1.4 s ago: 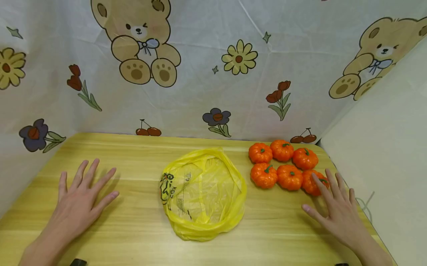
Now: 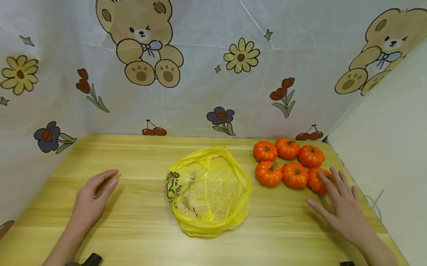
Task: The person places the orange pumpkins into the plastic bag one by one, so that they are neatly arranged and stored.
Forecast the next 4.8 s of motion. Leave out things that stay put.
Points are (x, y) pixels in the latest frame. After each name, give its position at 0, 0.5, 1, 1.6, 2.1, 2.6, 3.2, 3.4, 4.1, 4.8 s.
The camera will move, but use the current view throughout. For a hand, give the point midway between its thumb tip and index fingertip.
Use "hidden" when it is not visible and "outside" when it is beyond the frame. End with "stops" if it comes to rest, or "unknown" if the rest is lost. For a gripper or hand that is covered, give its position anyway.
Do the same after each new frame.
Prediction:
small orange pumpkin: (319, 181) (319, 181) (319, 181) (319, 181) (319, 181) (319, 181) (319, 181) (319, 181) (322, 180) (328, 171)
left hand: (119, 176) (132, 168) (150, 167) (172, 171) (176, 176) stops

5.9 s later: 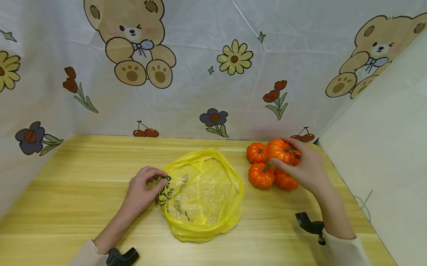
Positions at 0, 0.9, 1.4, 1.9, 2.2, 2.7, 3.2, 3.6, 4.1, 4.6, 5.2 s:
small orange pumpkin: (281, 153) (252, 146) (236, 140) (222, 137) (212, 137) (200, 145) (187, 159) (181, 173) (179, 176) stops
right hand: (279, 150) (251, 143) (235, 137) (221, 135) (210, 135) (196, 143) (184, 159) (178, 173) (175, 176) (183, 176) (182, 174)

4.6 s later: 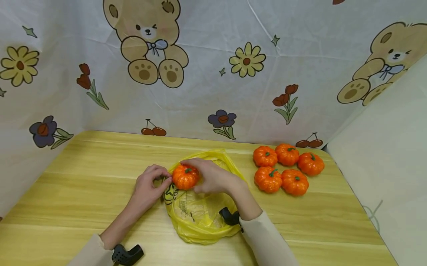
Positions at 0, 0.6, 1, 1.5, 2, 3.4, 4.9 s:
right hand: (190, 176) (189, 174) (191, 173) (198, 165) (215, 156) (277, 164) (302, 176)

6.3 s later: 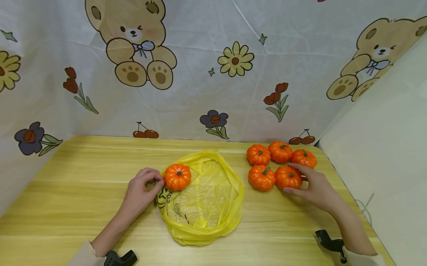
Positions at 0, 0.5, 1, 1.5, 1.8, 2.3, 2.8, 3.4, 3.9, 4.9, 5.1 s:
small orange pumpkin: (288, 179) (293, 174) (291, 168) (282, 164) (273, 163) (266, 162) (250, 163) (231, 166) (219, 172) (197, 171) (193, 170)
right hand: (290, 178) (294, 173) (293, 168) (283, 163) (274, 162) (267, 162) (250, 162) (231, 165) (218, 172) (196, 172) (192, 171)

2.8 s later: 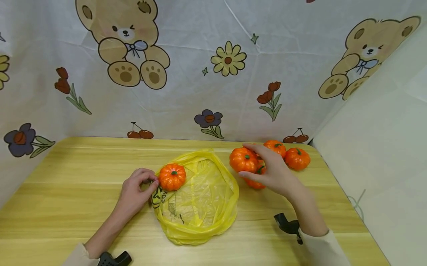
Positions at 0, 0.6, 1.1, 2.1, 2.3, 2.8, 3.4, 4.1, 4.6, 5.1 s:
small orange pumpkin: (244, 161) (225, 164) (213, 171) (192, 170) (188, 169) (177, 184) (173, 200) (174, 207) (170, 205) (171, 205)
right hand: (244, 160) (225, 164) (213, 171) (190, 171) (186, 170) (175, 185) (168, 201) (170, 207) (174, 202) (177, 196)

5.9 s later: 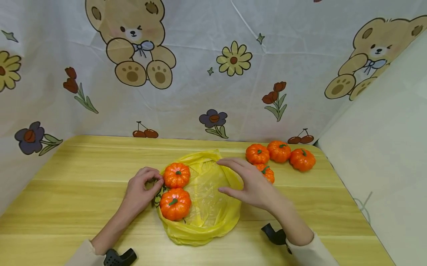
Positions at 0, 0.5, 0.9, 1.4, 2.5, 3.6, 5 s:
small orange pumpkin: (265, 174) (265, 174) (265, 174) (265, 174) (258, 183) (260, 176) (230, 179)
right hand: (220, 177) (239, 171) (250, 168) (263, 170) (260, 184) (259, 177) (229, 178)

